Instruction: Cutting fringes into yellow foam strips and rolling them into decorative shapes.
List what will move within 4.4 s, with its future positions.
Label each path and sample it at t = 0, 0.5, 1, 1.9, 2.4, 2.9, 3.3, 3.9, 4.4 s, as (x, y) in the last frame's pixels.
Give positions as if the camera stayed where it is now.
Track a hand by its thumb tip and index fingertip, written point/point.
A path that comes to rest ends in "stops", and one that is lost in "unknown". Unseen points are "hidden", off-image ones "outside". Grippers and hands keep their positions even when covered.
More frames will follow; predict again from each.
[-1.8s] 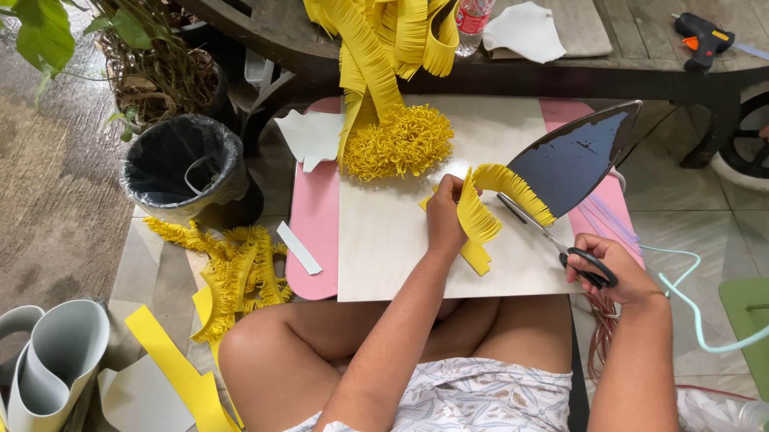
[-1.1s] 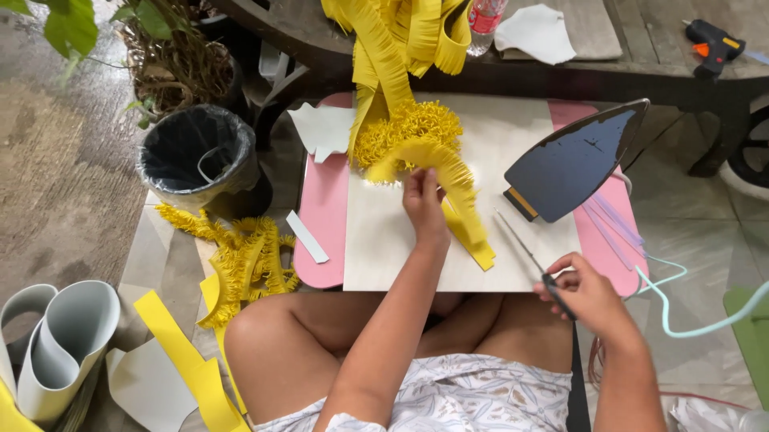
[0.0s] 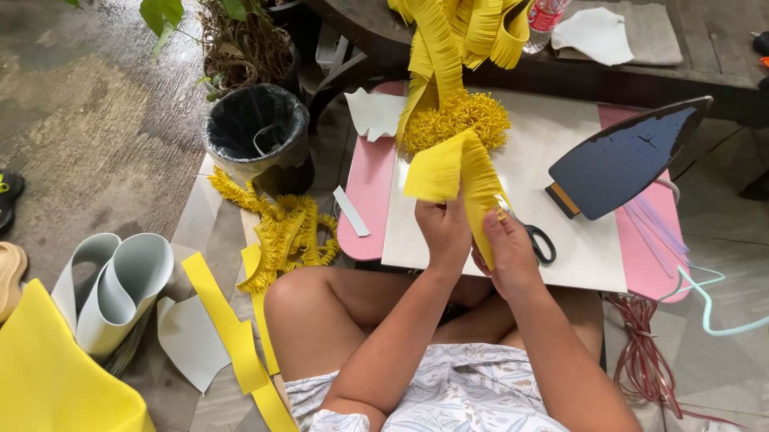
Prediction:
yellow fringed foam strip: (471, 158) (459, 229) (486, 226) (446, 189) (467, 173) (452, 195) (454, 190) (449, 184) (444, 188)
left hand: (461, 181)/(462, 174) (458, 214)/(460, 202) (454, 215)/(462, 216) (434, 194)/(442, 211) (473, 213)/(471, 235) (481, 208)/(474, 227) (478, 208)/(469, 232) (464, 204)/(461, 225) (456, 207)/(456, 226)
right hand: (494, 212)/(474, 227) (479, 209)/(480, 232) (437, 215)/(464, 221) (525, 185)/(497, 184) (478, 190)/(474, 208) (465, 206)/(489, 242) (486, 209)/(489, 229) (469, 215)/(489, 230) (563, 241)/(521, 240)

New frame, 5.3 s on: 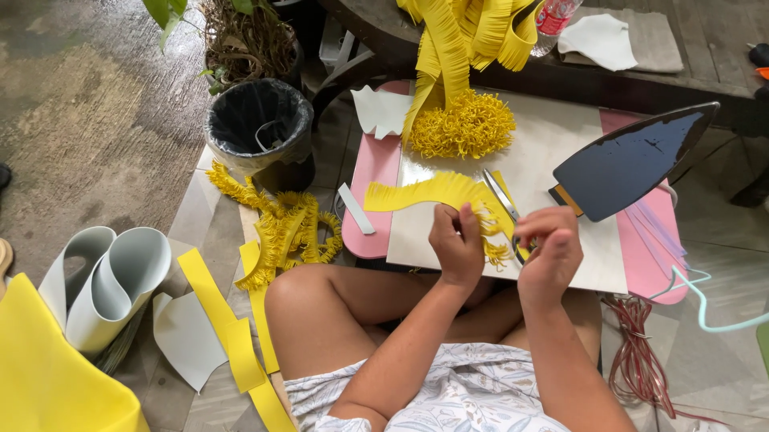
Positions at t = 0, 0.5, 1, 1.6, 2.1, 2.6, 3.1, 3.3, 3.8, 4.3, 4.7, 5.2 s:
yellow fringed foam strip: (452, 190) (490, 197) (477, 191) (477, 187) (470, 187) (480, 194) (479, 197) (482, 201) (486, 208) (473, 212) (473, 223) (459, 232)
left hand: (466, 206)/(462, 227) (478, 208)/(478, 225) (490, 207)/(483, 227) (475, 202)/(476, 221) (454, 195)/(462, 213) (462, 208)/(473, 223) (495, 210)/(495, 226) (521, 224)/(506, 219) (523, 239)/(513, 224) (507, 226)/(502, 219) (521, 245)/(513, 244) (506, 241)/(500, 230)
right hand: (579, 234)/(520, 239) (495, 206)/(508, 233) (470, 227)/(485, 244) (483, 218)/(504, 240) (526, 268)/(516, 250) (496, 225)/(500, 230) (521, 210)/(536, 196) (522, 213)/(535, 197) (529, 223)/(536, 218) (511, 237)/(518, 225) (523, 229)/(525, 225) (515, 239)/(522, 232)

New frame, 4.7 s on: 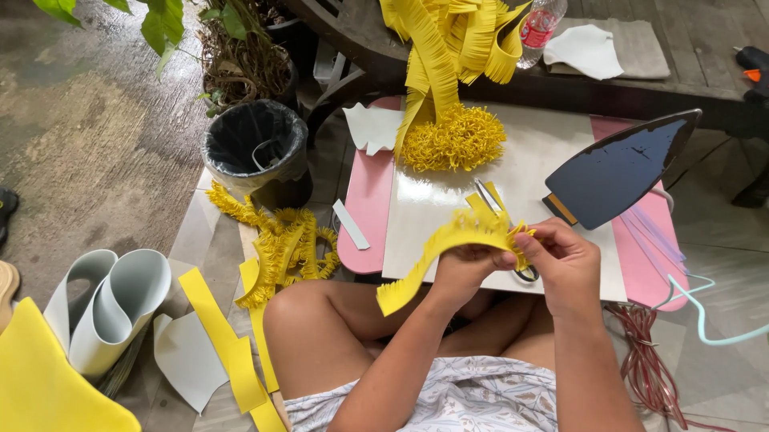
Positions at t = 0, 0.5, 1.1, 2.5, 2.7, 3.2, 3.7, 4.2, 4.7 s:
yellow fringed foam strip: (469, 230) (455, 240) (473, 226) (480, 213) (469, 224) (464, 234) (492, 216) (493, 216) (478, 221)
left hand: (516, 252)/(509, 251) (502, 248)/(496, 237) (504, 244)/(503, 234) (497, 238)/(497, 236) (495, 231)/(499, 237) (495, 227)/(495, 223) (505, 244)/(498, 236) (521, 246)/(513, 241) (479, 224)/(473, 226)
right hand: (517, 236)/(520, 231) (510, 245)/(517, 238) (514, 239)/(526, 234) (521, 243)/(524, 242) (517, 247)/(518, 244) (530, 238)/(507, 223) (529, 230)/(528, 213) (497, 224)/(528, 242) (565, 243)/(544, 219)

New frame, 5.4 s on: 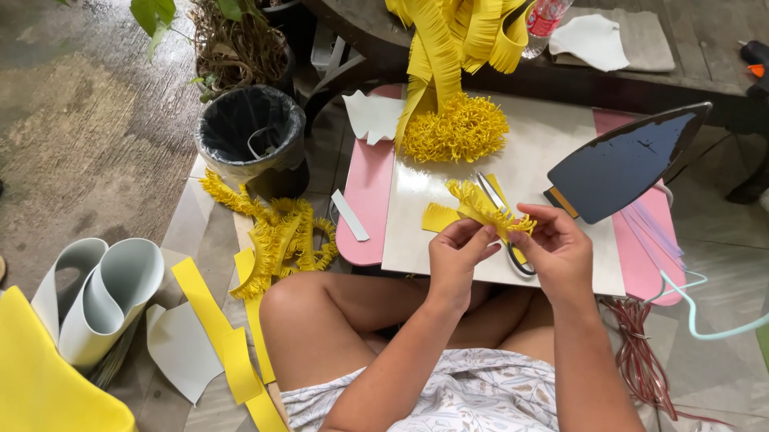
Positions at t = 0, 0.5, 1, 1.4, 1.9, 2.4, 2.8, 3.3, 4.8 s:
yellow fringed foam strip: (477, 208) (488, 220) (487, 212) (485, 205) (478, 204) (483, 213) (474, 237) (483, 227) (477, 209)
left hand: (495, 227)/(489, 222) (524, 260)/(515, 250) (509, 230)/(508, 234) (511, 236)/(509, 240) (510, 232)/(510, 242) (515, 232)/(507, 231) (518, 244)/(508, 233) (501, 227)/(514, 215) (506, 228)/(499, 246)
right hand: (507, 237)/(522, 210) (507, 216)/(515, 208) (511, 222)/(518, 225) (494, 219)/(525, 242) (497, 236)/(510, 260) (519, 231)/(529, 221) (532, 239)/(529, 227) (523, 242)/(531, 233) (530, 218)/(528, 244)

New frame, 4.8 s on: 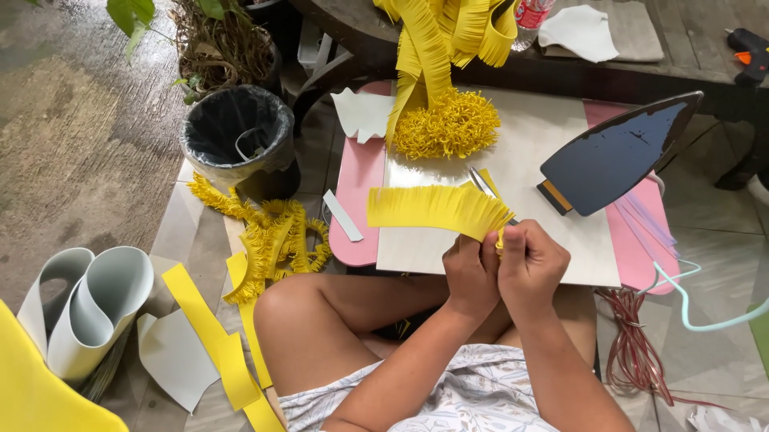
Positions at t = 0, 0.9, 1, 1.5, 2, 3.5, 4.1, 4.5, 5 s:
yellow fringed foam strip: (466, 211) (436, 183) (447, 183) (457, 222) (491, 226) (463, 222) (460, 211) (462, 211) (466, 216)
left hand: (496, 229)/(490, 247) (436, 196)/(444, 200) (448, 197)/(459, 203) (488, 223)/(498, 220) (524, 266)/(516, 251) (503, 246)/(498, 236) (501, 237)/(499, 237) (504, 235)/(500, 228) (512, 244)/(501, 228)
right hand: (519, 219)/(518, 245) (462, 252)/(475, 225) (492, 233)/(494, 227) (509, 236)/(511, 235) (528, 240)/(532, 237) (506, 283)/(529, 223) (505, 245)/(516, 241) (499, 250)/(502, 250) (523, 251)/(541, 227)

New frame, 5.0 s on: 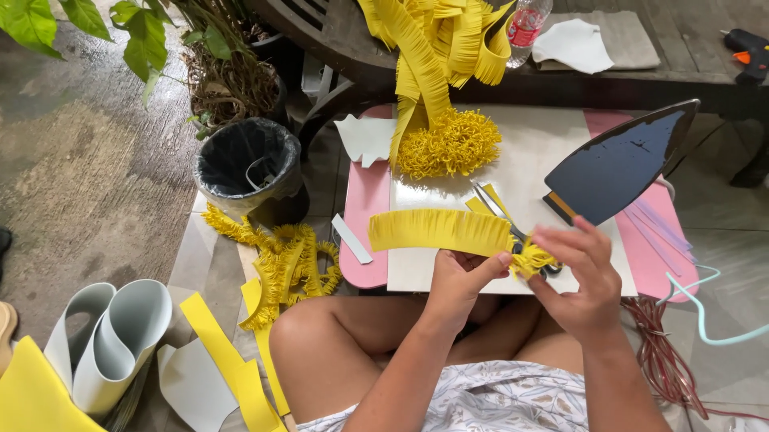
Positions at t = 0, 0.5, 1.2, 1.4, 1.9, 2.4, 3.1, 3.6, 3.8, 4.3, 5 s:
yellow fringed foam strip: (463, 232) (499, 222) (496, 222) (490, 224) (551, 206) (544, 202) (542, 204) (550, 204) (550, 204) (545, 201) (553, 207)
black-handled scissors: (509, 226) (509, 226) (551, 263) (582, 269) (644, 274) (625, 267) (639, 287) (611, 269) (609, 266) (595, 263) (599, 254)
left hand: (509, 257)/(498, 241) (498, 256)/(494, 258) (492, 243)/(487, 239) (477, 241)/(479, 238) (534, 219)/(538, 217) (531, 216)/(533, 216) (529, 220)/(535, 217) (542, 228)/(540, 225) (543, 225)/(534, 221) (508, 200)/(504, 194) (515, 203)/(512, 200)
right hand: (521, 265)/(536, 240) (546, 256)/(554, 250) (543, 276)/(543, 253) (588, 304)/(586, 277) (636, 307)/(650, 283) (626, 288)/(633, 265) (674, 310)/(659, 288) (634, 287)/(625, 272) (625, 284)/(625, 270) (615, 276)/(614, 265) (624, 277)/(622, 269)

